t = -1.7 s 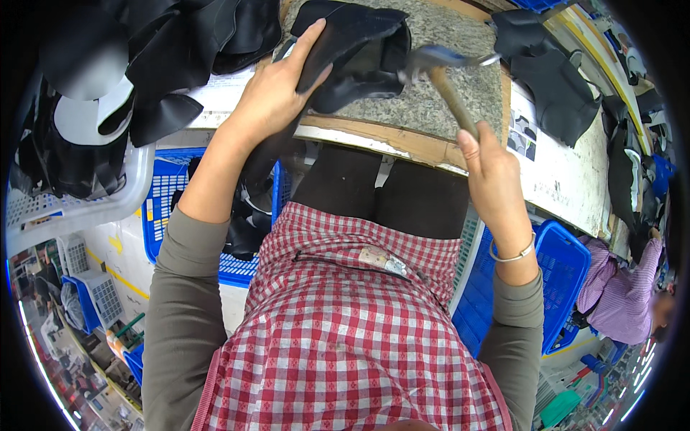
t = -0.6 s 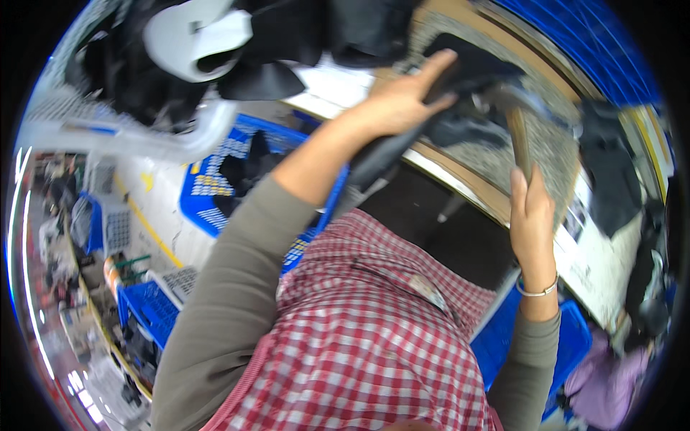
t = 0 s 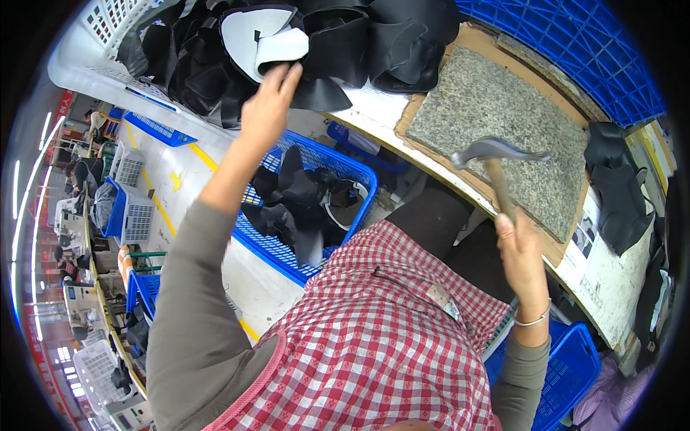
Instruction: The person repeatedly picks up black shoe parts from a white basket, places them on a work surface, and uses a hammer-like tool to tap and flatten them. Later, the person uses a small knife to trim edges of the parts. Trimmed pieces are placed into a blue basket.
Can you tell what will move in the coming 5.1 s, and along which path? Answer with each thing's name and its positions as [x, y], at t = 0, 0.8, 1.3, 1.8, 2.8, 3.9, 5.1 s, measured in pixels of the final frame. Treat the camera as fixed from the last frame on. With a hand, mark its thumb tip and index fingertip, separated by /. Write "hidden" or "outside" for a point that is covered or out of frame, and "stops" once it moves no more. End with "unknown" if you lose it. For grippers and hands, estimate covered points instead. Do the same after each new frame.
hammer with wooden handle: [499, 184] [543, 204] [535, 214] [545, 224] [529, 157] [582, 198] [557, 176]
black leather shoe upper: [262, 48] [494, 126] [507, 129] [522, 124] [498, 126] [551, 139] [552, 155]
left hand: [280, 95]/[296, 71] [485, 77]/[473, 65] [528, 122]/[516, 78] [497, 120]/[539, 107] [491, 123]/[490, 84] [537, 110]/[551, 104] [569, 136]/[567, 131]
right hand: [500, 217]/[502, 226] [538, 235]/[541, 240] [530, 244]/[536, 255] [539, 255]/[543, 267] [533, 177]/[543, 190] [566, 225]/[572, 222] [558, 213]/[568, 218]

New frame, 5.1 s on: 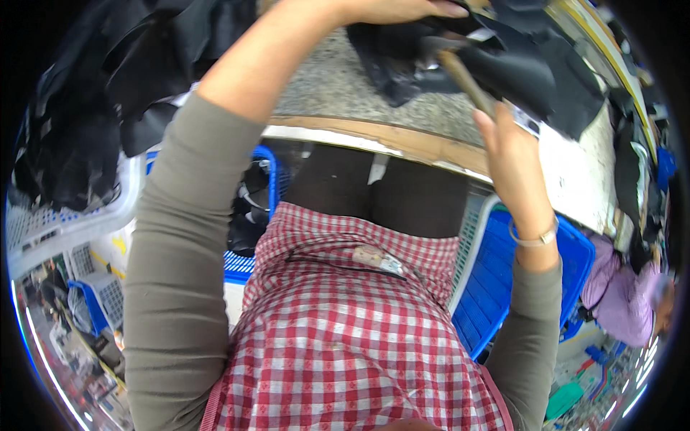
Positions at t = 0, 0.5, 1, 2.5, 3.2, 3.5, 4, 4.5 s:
hammer with wooden handle: [460, 74] [486, 147] [435, 145] [489, 74] [430, 89] [462, 81] [452, 97] [434, 62]
black leather shoe upper: [442, 52] [217, 175] [183, 238] hidden hidden hidden hidden hidden
black leather shoe upper: [148, 86] [148, 86] [169, 69] [379, 51] [387, 44] [393, 34] [427, 38] [417, 37]
left hand: [457, 20]/[455, 16] [159, 232]/[164, 188] [147, 75]/[148, 72] [364, 47]/[367, 1] [370, 46]/[372, 6] outside [393, 23]/outside [403, 1]/outside
right hand: [476, 122]/[493, 121] [493, 183]/[497, 181] [437, 179]/[451, 176] [484, 115]/[496, 127] [439, 121]/[459, 126] [475, 139]/[490, 136] [463, 138]/[476, 137] [445, 97]/[464, 106]

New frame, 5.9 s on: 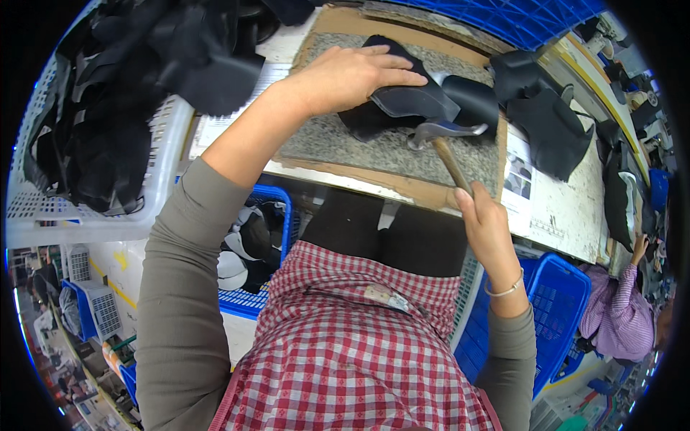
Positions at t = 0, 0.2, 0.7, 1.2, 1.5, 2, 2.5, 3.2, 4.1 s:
hammer with wooden handle: [448, 161] [453, 137] [431, 113] [453, 131] [455, 176] [448, 167] [453, 151] [429, 153] [470, 189]
black leather shoe upper: [410, 97] [420, 83] [421, 85] [420, 76] [407, 51] [368, 122] [397, 113] [383, 110] hidden
left hand: [365, 74]/[417, 77] [401, 66]/[411, 53] [408, 54]/[408, 49] [373, 69]/[366, 28] outside [377, 115]/[391, 67] [384, 133]/[412, 83] [355, 135]/[375, 73] [175, 78]/[169, 94]
right hand: [458, 190]/[468, 196] [467, 175]/[478, 178] [438, 139]/[457, 142] [456, 153]/[468, 157] [466, 207]/[467, 203] [452, 192]/[465, 189] [460, 179]/[470, 184] [439, 180]/[452, 181] [457, 214]/[468, 222]

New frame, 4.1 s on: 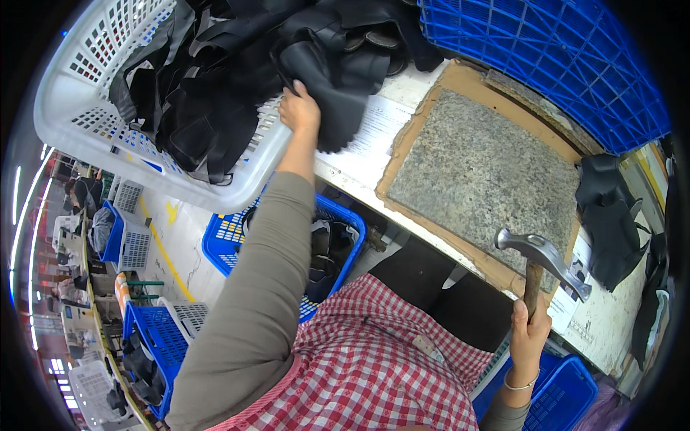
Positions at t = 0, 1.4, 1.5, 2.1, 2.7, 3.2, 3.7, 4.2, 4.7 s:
hammer with wooden handle: [534, 280] [534, 202] [523, 208] [501, 288] [484, 282] [496, 277] [502, 277] [527, 253] [533, 227]
black leather shoe upper: [329, 84] [472, 175] [473, 177] [412, 232] [250, 265] [492, 128] [501, 133] [525, 200] [514, 206]
left hand: [299, 77]/[286, 88] [467, 183]/[472, 130] [467, 183]/[474, 131] [377, 248]/[400, 215] [252, 238]/[265, 216] [491, 138]/[529, 137] [437, 116]/[472, 89] [460, 180]/[513, 186] [511, 186]/[522, 173]
right hand: [516, 299]/[521, 308] [525, 233]/[536, 241] [525, 236]/[536, 243] [495, 312]/[506, 307] [469, 320]/[486, 322] [495, 311]/[505, 314] [505, 309]/[511, 312] [523, 285]/[532, 286] [533, 266]/[541, 273]

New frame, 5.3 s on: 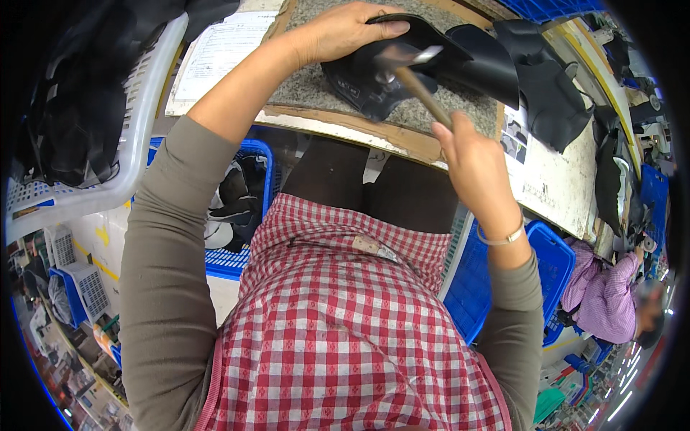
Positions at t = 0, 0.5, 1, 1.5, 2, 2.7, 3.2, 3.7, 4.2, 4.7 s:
hammer with wooden handle: [417, 89] [410, 106] [414, 61] [418, 59] [517, 138] [527, 158] stops
slim silver pen-like tool: hidden hidden hidden hidden hidden [495, 144] [464, 95] [460, 102] [451, 101] [466, 108]
black leather shoe upper: [415, 65] [216, 109] [189, 203] hidden hidden hidden hidden hidden hidden hidden
black leather shoe upper: hidden hidden outside outside outside [356, 58] [365, 32] [363, 39] [362, 42] [369, 34]
left hand: [403, 28]/[404, 18] [169, 174]/[167, 147] [213, 194]/[208, 179] outside outside [380, 149]/[406, 108] [391, 76]/[392, 58] [394, 75]/[397, 61] [394, 71]/[394, 59] [371, 31]/[372, 2]
right hand: [429, 125]/[447, 124] [449, 158]/[456, 153] [477, 102]/[486, 110] [435, 91]/[450, 82] [522, 159]/[530, 155] [503, 130]/[471, 123] [423, 77]/[434, 88] [425, 81]/[435, 89] [414, 81]/[429, 95] [440, 90]/[451, 103]

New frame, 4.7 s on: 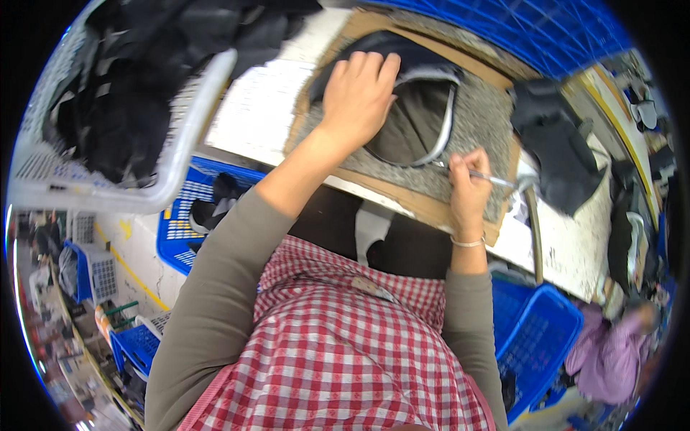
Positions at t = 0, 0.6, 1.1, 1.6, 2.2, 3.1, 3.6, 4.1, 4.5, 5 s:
slim silver pen-like tool: [475, 175] [473, 187] [479, 183] [463, 177] [515, 197] [483, 187] [460, 168] [491, 191] [511, 200] [501, 197]
black leather shoe upper: [394, 97] [537, 127] stops
black leather shoe upper: hidden [274, 25] [275, 17] [344, 132] [438, 41] [392, 93] [392, 101] [400, 98] [457, 91] [454, 95]
left hand: [394, 97]/[395, 68] [347, 26]/[348, 17] outside [290, 100]/[343, 109] outside [412, 129]/[404, 116] [415, 133]/[405, 123] [422, 110]/[420, 108] [480, 132]/[484, 111] [264, 137]/[253, 106]
right hand: [453, 156]/[463, 169] [444, 167]/[456, 178] [450, 161]/[461, 173] [441, 155]/[434, 158] [533, 191]/[511, 178] [453, 166]/[461, 174] [429, 150]/[439, 163] [476, 169]/[473, 169] [516, 183]/[492, 166] [494, 171]/[485, 164]

